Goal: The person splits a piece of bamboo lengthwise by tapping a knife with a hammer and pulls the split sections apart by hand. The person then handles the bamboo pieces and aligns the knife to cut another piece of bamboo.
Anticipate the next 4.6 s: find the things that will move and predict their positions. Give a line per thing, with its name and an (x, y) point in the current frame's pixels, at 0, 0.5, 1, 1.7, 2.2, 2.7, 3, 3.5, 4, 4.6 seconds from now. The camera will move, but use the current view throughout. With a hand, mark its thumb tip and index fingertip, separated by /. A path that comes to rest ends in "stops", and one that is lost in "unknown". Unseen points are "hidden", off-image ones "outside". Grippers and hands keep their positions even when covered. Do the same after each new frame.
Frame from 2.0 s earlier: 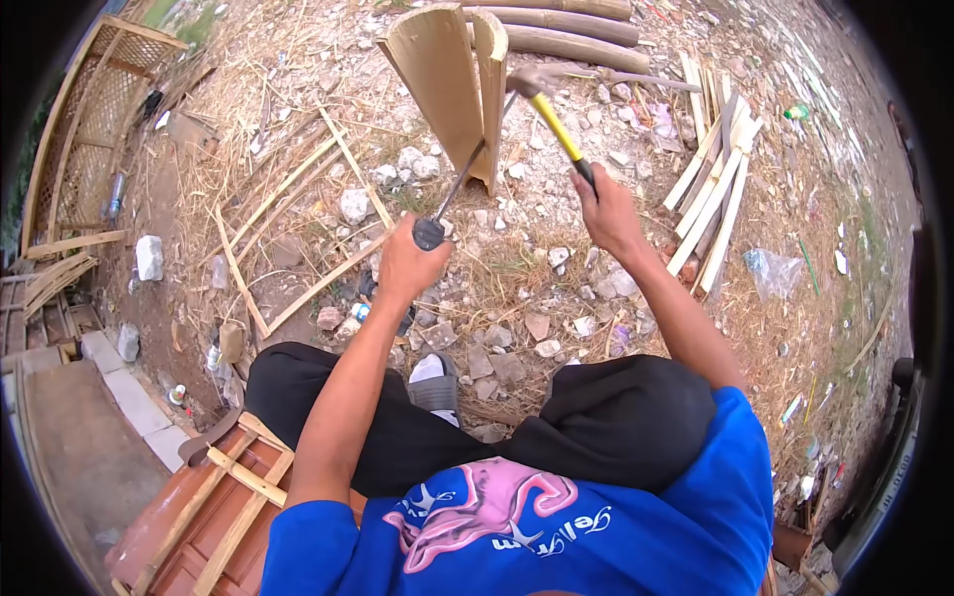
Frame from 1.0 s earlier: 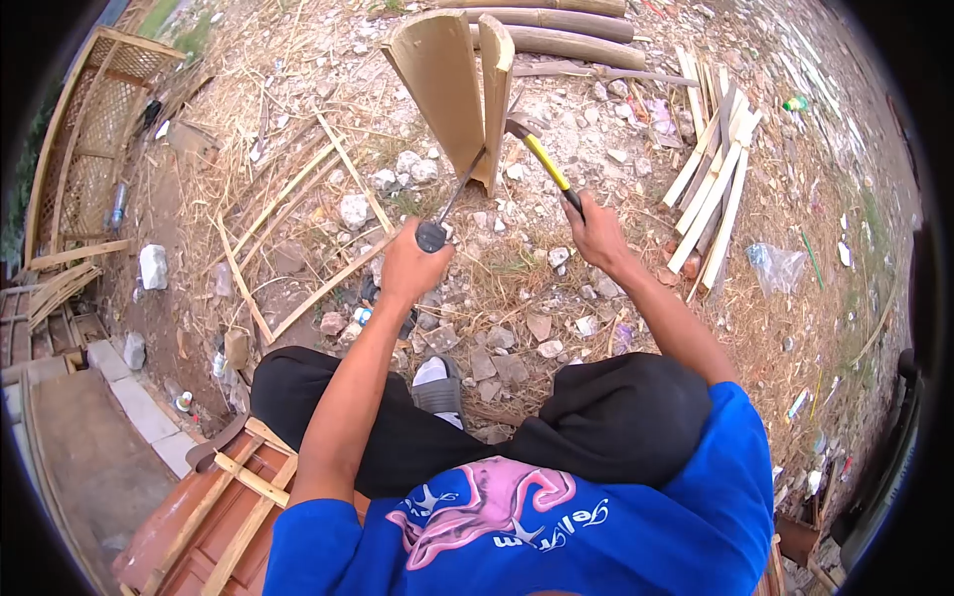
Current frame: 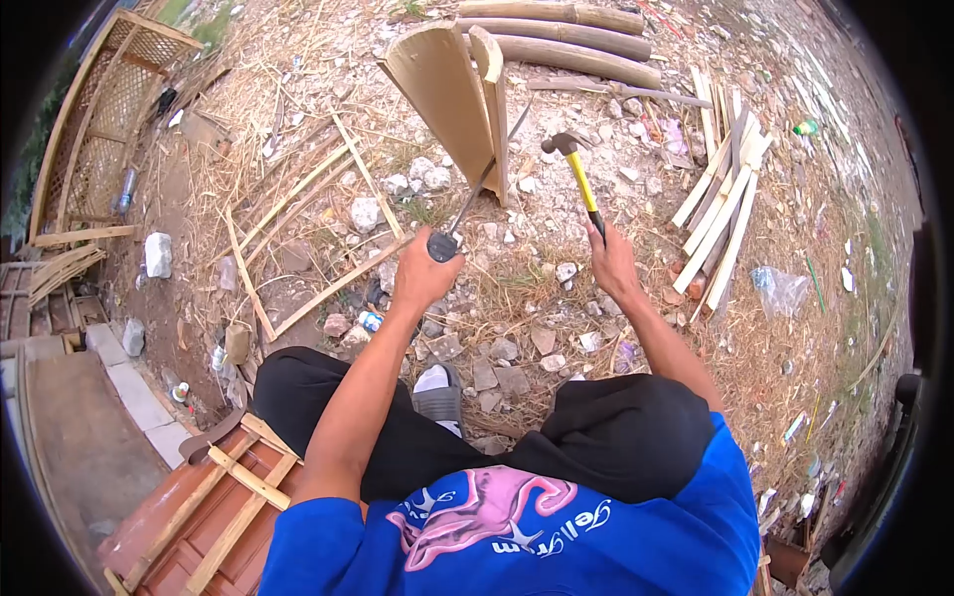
claw hammer with yellow handle: (581, 182) (580, 140) (581, 170) (682, 166) (565, 179) (567, 177) (605, 190) (642, 78) (598, 175) (694, 75)
long knife with black wrapped handle: (467, 204) (468, 216) (468, 224) (472, 218) (475, 217) (470, 227) (482, 225) (477, 227) (482, 214) (478, 222)
split bamboo section: (493, 107) (531, 121) (543, 128) (510, 130) (501, 136) (529, 134) (568, 150) (544, 132) (505, 148) (554, 141)
split bamboo section: (444, 101) (479, 108) (493, 116) (460, 117) (452, 120) (474, 122) (520, 124) (488, 121) (453, 125) (502, 118)
left hand: (458, 254)/(440, 243) (466, 261)/(444, 248) (467, 264)/(446, 246) (467, 266)/(445, 243) (470, 265)/(450, 253) (474, 263)/(452, 251) stops
right hand: (589, 216)/(597, 224) (588, 187)/(596, 198) (587, 208)/(595, 216) (622, 194)/(611, 196) (575, 221)/(585, 226) (588, 214)/(592, 218) (606, 224)/(610, 232) (637, 145)/(632, 167) (602, 223)/(608, 231) (660, 141)/(647, 165)

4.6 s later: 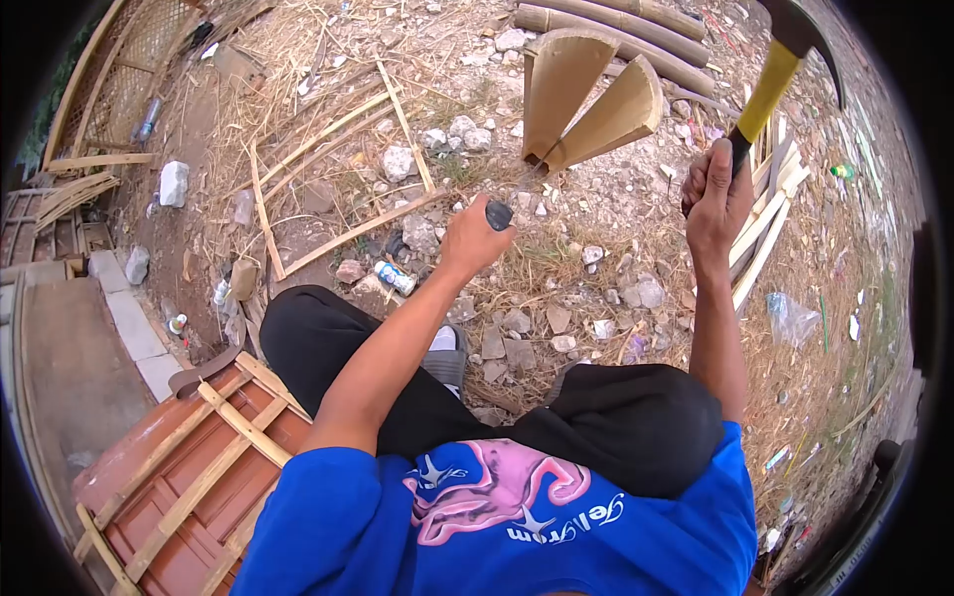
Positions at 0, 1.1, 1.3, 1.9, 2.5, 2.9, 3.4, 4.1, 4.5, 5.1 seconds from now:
claw hammer with yellow handle: (766, 92) (746, 110) (617, 198) (651, 198) (661, 102) (660, 90) (643, 127) (638, 160) (620, 202) (610, 177)
long knife with black wrapped handle: (519, 188) (525, 188) (532, 189) (532, 187) (534, 189) (532, 187) (528, 189) (535, 159) (539, 162) (548, 167)
split bamboo section: (608, 122) (647, 139) (669, 177) (650, 163) (655, 177) (656, 169) (627, 182) (617, 79) (640, 90) (657, 98)
split bamboo section: (560, 89) (602, 99) (630, 132) (615, 118) (619, 131) (619, 126) (598, 136) (573, 71) (595, 77) (606, 79)
left hand: (512, 231)/(491, 213) (512, 228)/(490, 208) (515, 234)/(496, 212) (514, 234)/(497, 211) (516, 233)/(496, 211) (515, 233)/(499, 206) (516, 232)/(496, 208) (518, 200)/(501, 184) (530, 200)/(512, 183) (535, 207)/(516, 187)
right hand: (724, 145)/(706, 164) (700, 157)/(683, 178) (621, 204)/(628, 206) (640, 193)/(644, 190) (655, 206)/(654, 216) (656, 195)/(655, 197) (640, 214)/(641, 217) (632, 204)/(627, 219) (620, 249)/(623, 248) (604, 230)/(610, 237)

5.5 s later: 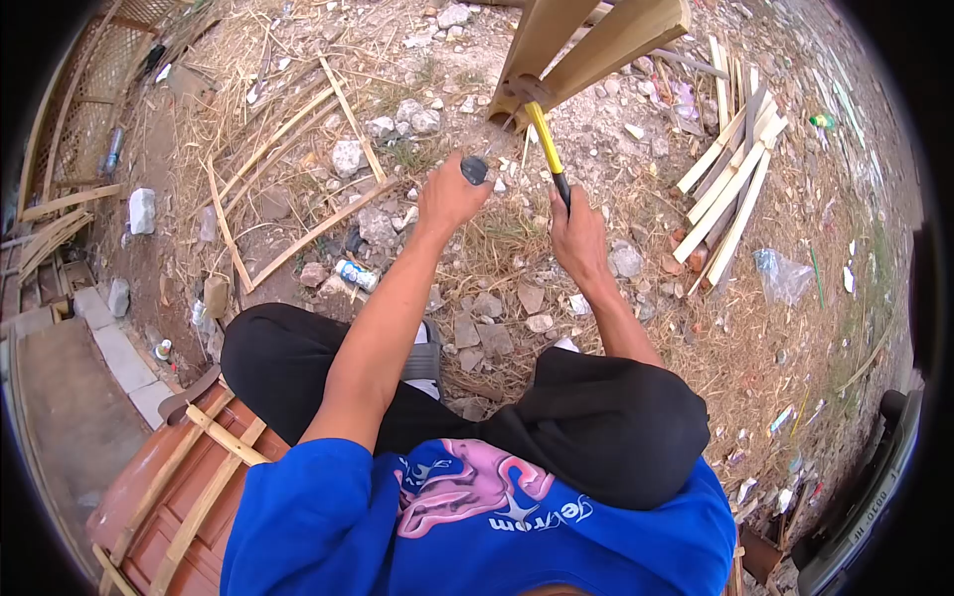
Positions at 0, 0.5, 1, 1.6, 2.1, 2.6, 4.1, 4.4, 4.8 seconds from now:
claw hammer with yellow handle: (546, 142) (563, 142) (575, 150) (606, 222) (585, 290) (589, 305) stops
long knife with black wrapped handle: (492, 143) (499, 149) (519, 161) (504, 169) (515, 184) (512, 223) outside (274, 8) (355, 29)
split bamboo section: (604, 52) (626, 55) (669, 154) (607, 207) (607, 207) (606, 214) (599, 202) (613, 201) (651, 173)
split bamboo section: (540, 42) (554, 44) (631, 68) (570, 137) (579, 136) (573, 148) (501, 61) stops
left hand: (485, 183)/(464, 169) (495, 187)/(469, 172) (509, 203)/(487, 191) (485, 216)/(466, 192) (492, 235)/(472, 217) (506, 277)/(480, 261) (215, 37)/(190, 25) (267, 87)/(250, 96) (355, 130)/(333, 120)
right hand: (553, 196)/(563, 204) (565, 200)/(576, 207) (570, 204)/(581, 216) (587, 268)/(588, 275) (592, 303)/(604, 295) (626, 243)/(653, 228) (668, 291)/(670, 281) (645, 283)/(649, 263) (702, 183)/(654, 189)

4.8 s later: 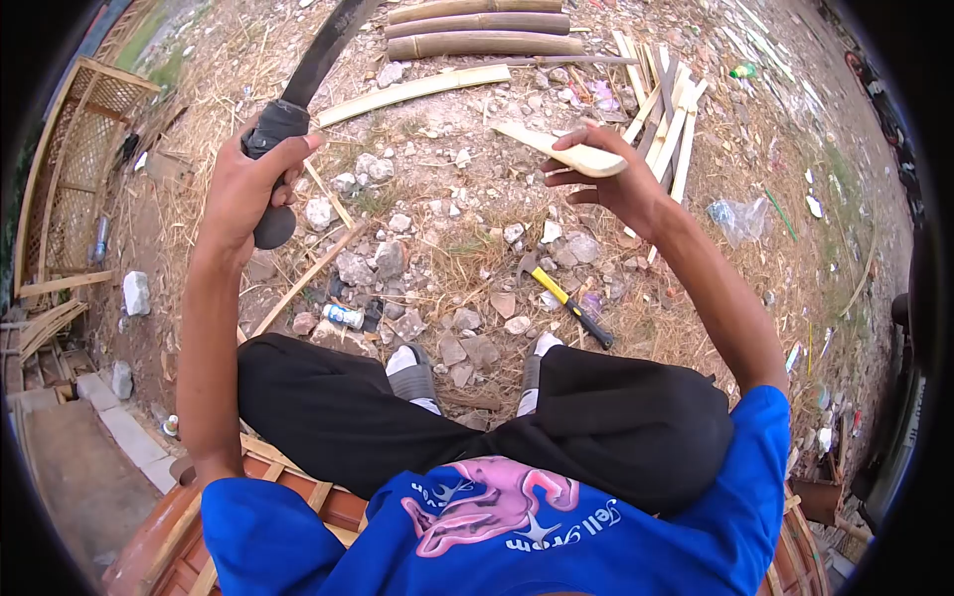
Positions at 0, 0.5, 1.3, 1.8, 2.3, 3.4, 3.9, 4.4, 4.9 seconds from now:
long knife with black wrapped handle: (309, 77) (284, 36) (386, 29) (435, 38) (430, 35) (442, 37) (430, 27) (480, 25) (504, 21)
split bamboo section: (563, 149) (516, 72) (467, 80) (471, 65) (473, 62) (472, 61) (430, 37) (466, 36) (480, 72)
left hand: (316, 139)/(301, 140) (318, 94)/(308, 104) (418, 110)/(385, 110) (477, 118)/(430, 120) (479, 109)/(431, 117) (489, 115)/(440, 113) (494, 116)/(437, 82) (446, 118)/(445, 75) (502, 40)/(482, 29)
right hand: (584, 125)/(554, 148) (491, 50)/(501, 48) (445, 71)/(448, 59) (452, 67)/(456, 54) (451, 66)/(458, 54) (457, 66)/(462, 53) (408, 93)/(443, 69) (456, 62)/(459, 76) (482, 60)/(495, 83)

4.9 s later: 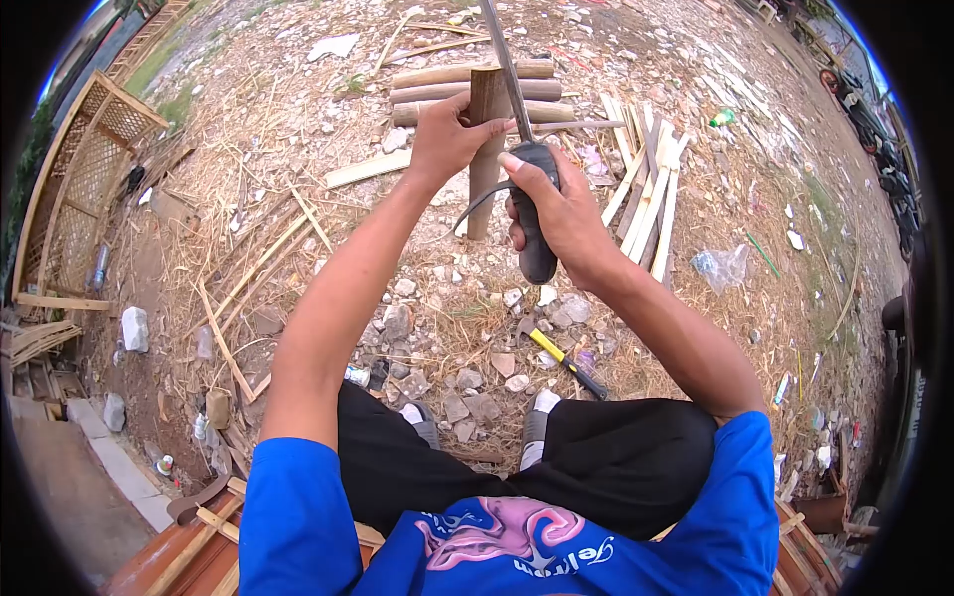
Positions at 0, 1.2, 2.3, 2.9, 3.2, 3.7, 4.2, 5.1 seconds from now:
claw hammer with yellow handle: (552, 350) (552, 350) (549, 344) (549, 343) (610, 207) (599, 16) (592, 35) (499, 29)
long knife with black wrapped handle: (522, 122) (535, 135) (495, 130) (503, 112) (500, 111) (502, 109) (482, 105) (494, 98)
split bamboo section: (486, 149) (501, 131) (478, 110) (477, 117) (475, 122) (471, 133) (458, 124) (458, 145)
left hand: (512, 127)/(493, 113) (546, 223)/(513, 187) (530, 200)/(489, 163) (548, 203)/(503, 163) (551, 203)/(505, 163) (554, 203)/(503, 163) (534, 190)/(495, 165) (545, 193)/(498, 161)
right hand: (505, 160)/(511, 176) (518, 146)/(511, 159) (569, 379)/(578, 357) (569, 376)/(582, 361) (628, 259)/(628, 257) (645, 104)/(642, 104) (630, 115)/(631, 119) (592, 99)/(609, 109)

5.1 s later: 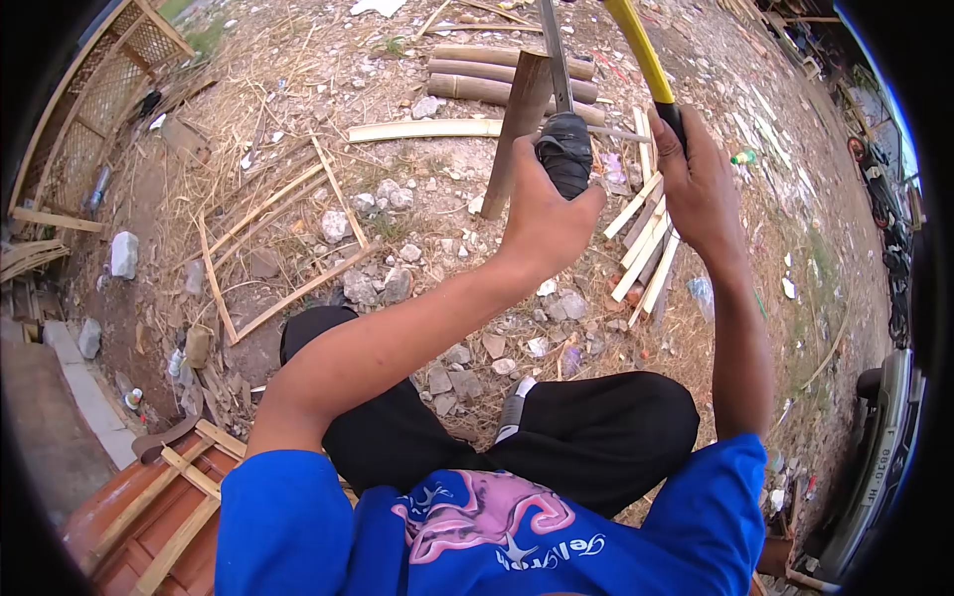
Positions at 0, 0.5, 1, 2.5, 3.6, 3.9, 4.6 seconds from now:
claw hammer with yellow handle: (642, 54) (625, 69) (646, 51) (626, 69) (781, 11) (686, 38) (674, 45)
left hand: (589, 190)/(550, 151) (595, 187)/(553, 149) (592, 179)/(551, 144) (609, 184)/(556, 150) (607, 185)/(555, 154) (601, 178)/(547, 149) (606, 191)/(552, 159)
right hand: (655, 119)/(664, 131) (638, 132)/(652, 139) (662, 116)/(670, 128) (647, 134)/(655, 139) (722, 80)/(712, 103) (689, 104)/(686, 126) (681, 119)/(679, 133)

